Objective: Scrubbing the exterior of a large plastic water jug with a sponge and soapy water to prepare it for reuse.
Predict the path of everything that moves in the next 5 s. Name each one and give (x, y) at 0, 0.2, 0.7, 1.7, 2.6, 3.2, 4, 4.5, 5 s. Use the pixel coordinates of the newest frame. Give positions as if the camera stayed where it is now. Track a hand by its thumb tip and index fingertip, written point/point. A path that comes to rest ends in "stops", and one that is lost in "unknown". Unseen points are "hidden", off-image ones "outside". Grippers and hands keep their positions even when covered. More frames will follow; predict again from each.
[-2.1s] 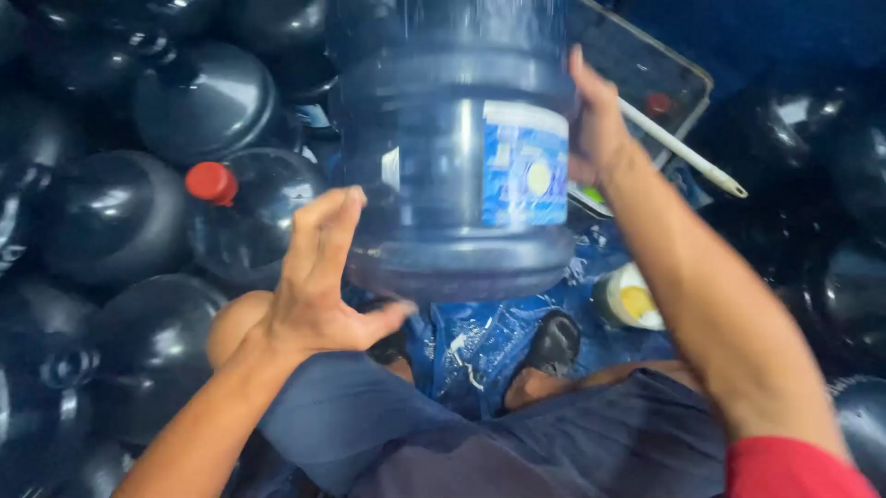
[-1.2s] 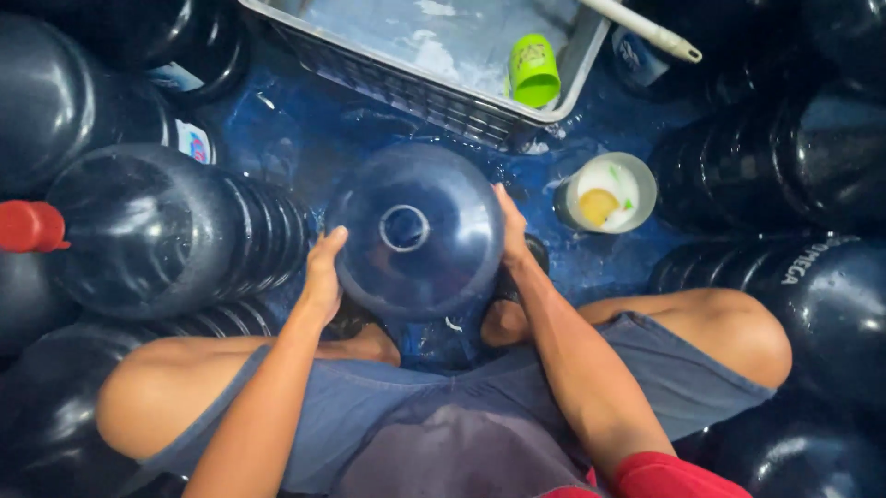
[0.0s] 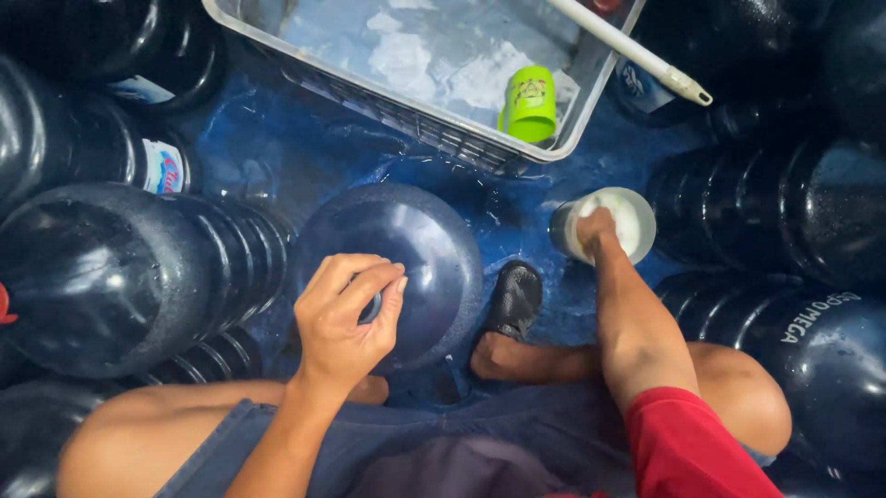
large blue uncapped water jug: (390, 274) (389, 266) (344, 232) (358, 229) (345, 245) (333, 245) (332, 237) (329, 234) (333, 243)
small grey scrubbing sponge: hidden hidden (570, 214) (570, 226) (576, 224) (456, 233) (412, 266) (392, 238) (358, 314)
left hand: (399, 271)/(405, 274) (399, 253)/(402, 252) (313, 185)/(311, 178) (318, 192)/(311, 185) (325, 216)/(311, 201) (311, 196)/(271, 160) (303, 190)/(283, 182) (292, 187)/(271, 174) (309, 204)/(293, 195)
right hand: (578, 221)/(590, 223) (593, 202)/(607, 205) (590, 210)/(592, 215) (572, 222)/(578, 222) (574, 250)/(587, 234) (467, 245)/(465, 214) (420, 294)/(409, 262) (405, 278)/(389, 235) (395, 337)/(347, 321)

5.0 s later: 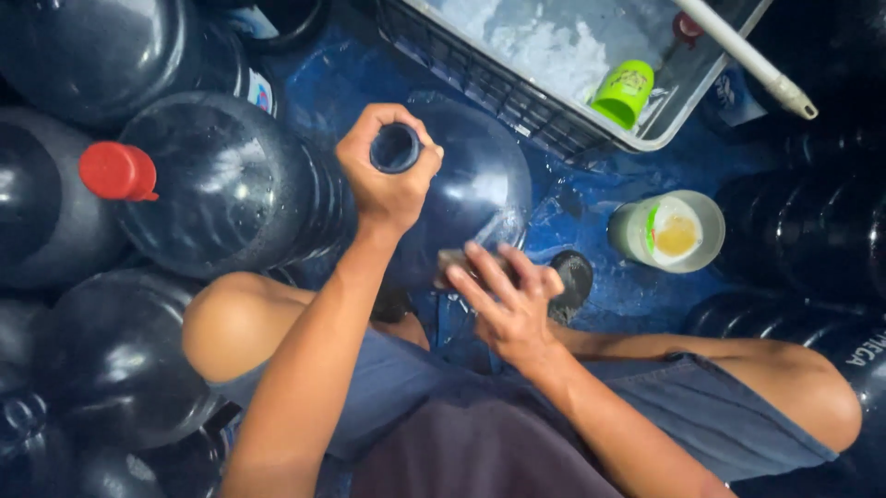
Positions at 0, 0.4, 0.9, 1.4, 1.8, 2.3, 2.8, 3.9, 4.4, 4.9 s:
large blue uncapped water jug: (448, 194) (443, 194) (450, 192) (462, 204) (452, 200) (440, 204) (434, 207) (436, 207) (438, 207) (436, 217)
small grey scrubbing sponge: (455, 267) (450, 266) (494, 224) (492, 195) (476, 207) (480, 270) (520, 218) (502, 226) (442, 261) (471, 268)
left hand: (433, 149)/(421, 138) (419, 146)/(403, 134) (431, 151)/(413, 133) (458, 164)/(445, 154) (444, 158)/(428, 145) (412, 153)/(390, 138) (406, 159)/(379, 142) (382, 132)/(367, 113) (384, 131)/(363, 122) (394, 145)/(371, 132)
right hand: (486, 297)/(444, 271) (487, 296)/(440, 274) (517, 260)/(496, 216) (512, 255)/(484, 191) (488, 264)/(465, 202) (498, 289)/(470, 270) (533, 245)/(522, 212) (498, 256)/(499, 221) (469, 293)/(440, 271) (494, 297)/(465, 267)

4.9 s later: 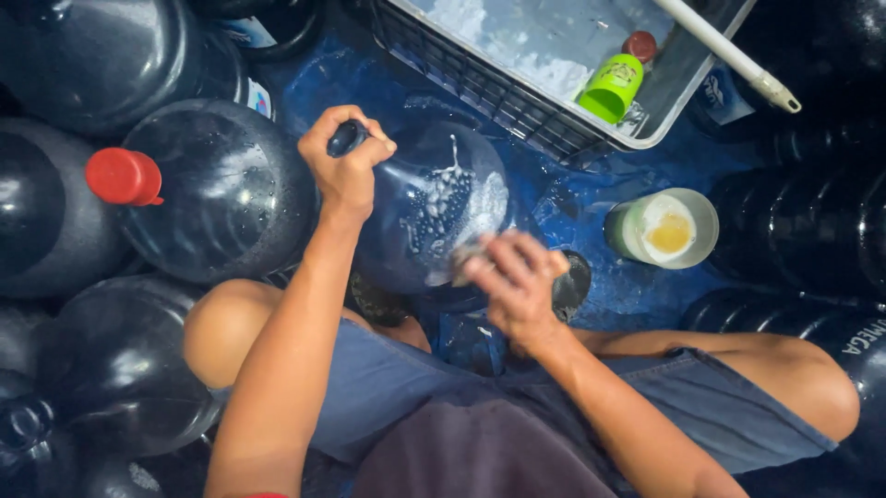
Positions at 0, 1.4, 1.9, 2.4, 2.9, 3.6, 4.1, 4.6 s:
large blue uncapped water jug: (435, 214) (433, 223) (436, 226) (436, 221) (436, 222) (439, 223) (451, 237) (450, 232)
small grey scrubbing sponge: (469, 263) (447, 237) (502, 256) (501, 223) (450, 284) (441, 257) (504, 171) (457, 168)
left hand: (394, 144)/(372, 132) (409, 171)/(391, 149) (399, 173)/(379, 148) (389, 161)/(381, 133) (382, 162)/(373, 133) (426, 176)/(411, 153) (463, 162)/(438, 158) (449, 161)/(430, 152)
right hand: (492, 291)/(463, 262) (492, 255)/(436, 232) (515, 275)/(498, 252) (507, 246)/(504, 218) (462, 300)/(445, 287) (494, 274)/(428, 251) (489, 200)/(503, 162) (474, 188)/(450, 145)

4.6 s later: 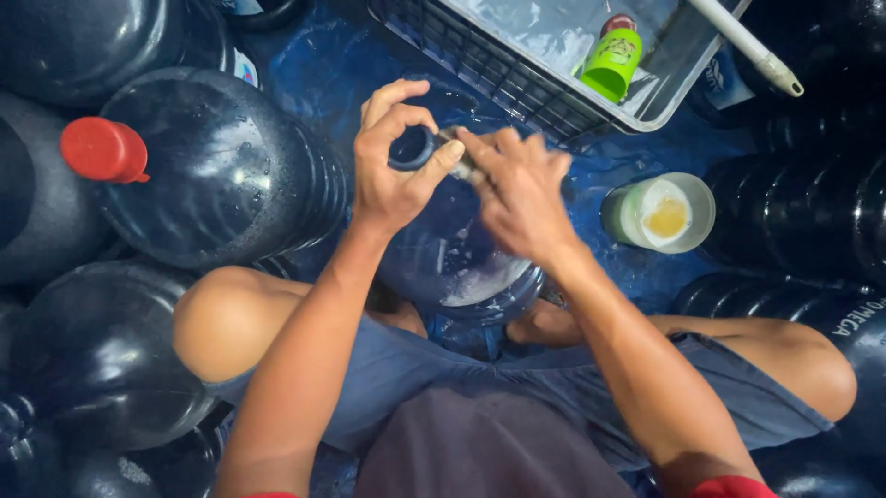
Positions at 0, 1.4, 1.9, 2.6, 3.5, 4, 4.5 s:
small grey scrubbing sponge: (462, 156) (481, 182) (495, 230) (523, 220) (462, 234) (507, 254) (506, 230)
left hand: (456, 150)/(436, 139) (464, 138)/(433, 137) (409, 122)/(371, 100) (420, 160)/(393, 127) (433, 169)/(418, 134) (428, 165)/(411, 132) (424, 162)/(408, 125)
right hand: (480, 178)/(456, 132) (483, 230)/(467, 170) (523, 259)/(489, 232) (547, 249)/(523, 215) (505, 267)/(457, 228) (515, 282)/(502, 255) (516, 257)/(509, 223)

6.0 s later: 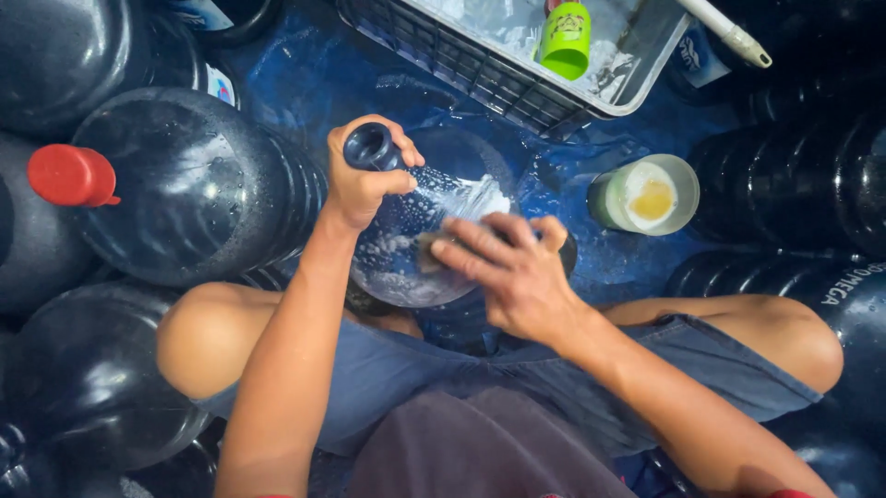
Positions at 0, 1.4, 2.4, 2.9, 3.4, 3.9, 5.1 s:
small grey scrubbing sponge: (436, 252) (506, 243) (465, 276) (489, 243) (496, 200) (490, 229) (635, 192)
left hand: (414, 185)/(403, 154) (399, 183)/(385, 146) (396, 174)/(379, 138) (403, 173)/(388, 141) (406, 173)/(392, 141) (399, 177)/(386, 142) (396, 135)/(373, 110)
right hand: (491, 265)/(432, 247) (513, 268)/(504, 239) (489, 291)/(463, 281) (515, 263)/(482, 235) (514, 228)/(493, 199) (498, 257)/(478, 225) (656, 192)/(643, 178)

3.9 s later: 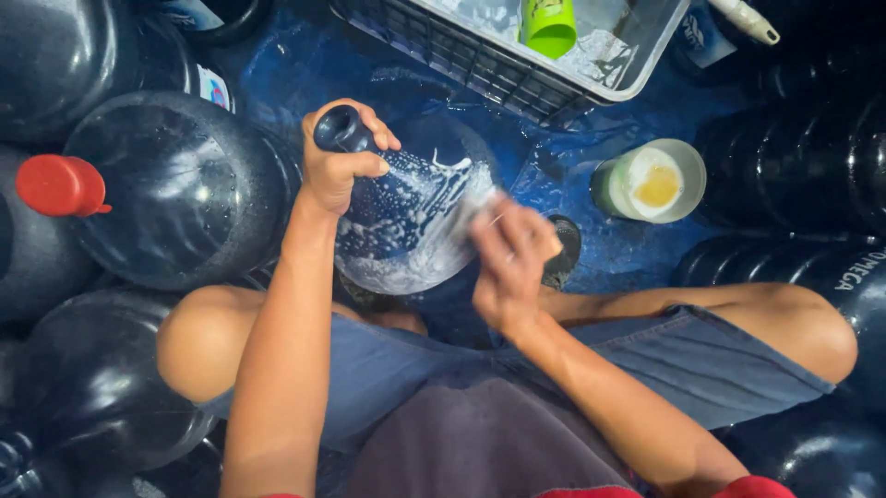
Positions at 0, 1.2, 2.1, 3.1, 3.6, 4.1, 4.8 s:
large blue uncapped water jug: (418, 213) (428, 202) (427, 195) (436, 198) (427, 196) (424, 205) (432, 206)
small grey scrubbing sponge: (480, 219) (636, 174) (474, 234) (414, 249) (488, 249) (499, 191) (457, 186)
left hand: (389, 170)/(374, 135) (381, 127)/(356, 102) (382, 132)/(367, 113) (394, 137)/(380, 119) (371, 134)/(356, 116) (380, 148)/(371, 123) (406, 148)/(392, 129)
right hand: (490, 247)/(467, 216) (658, 173)/(644, 160) (498, 263)/(484, 235) (446, 275)/(417, 248) (499, 258)/(491, 248) (514, 238)/(505, 194) (484, 252)/(456, 190)

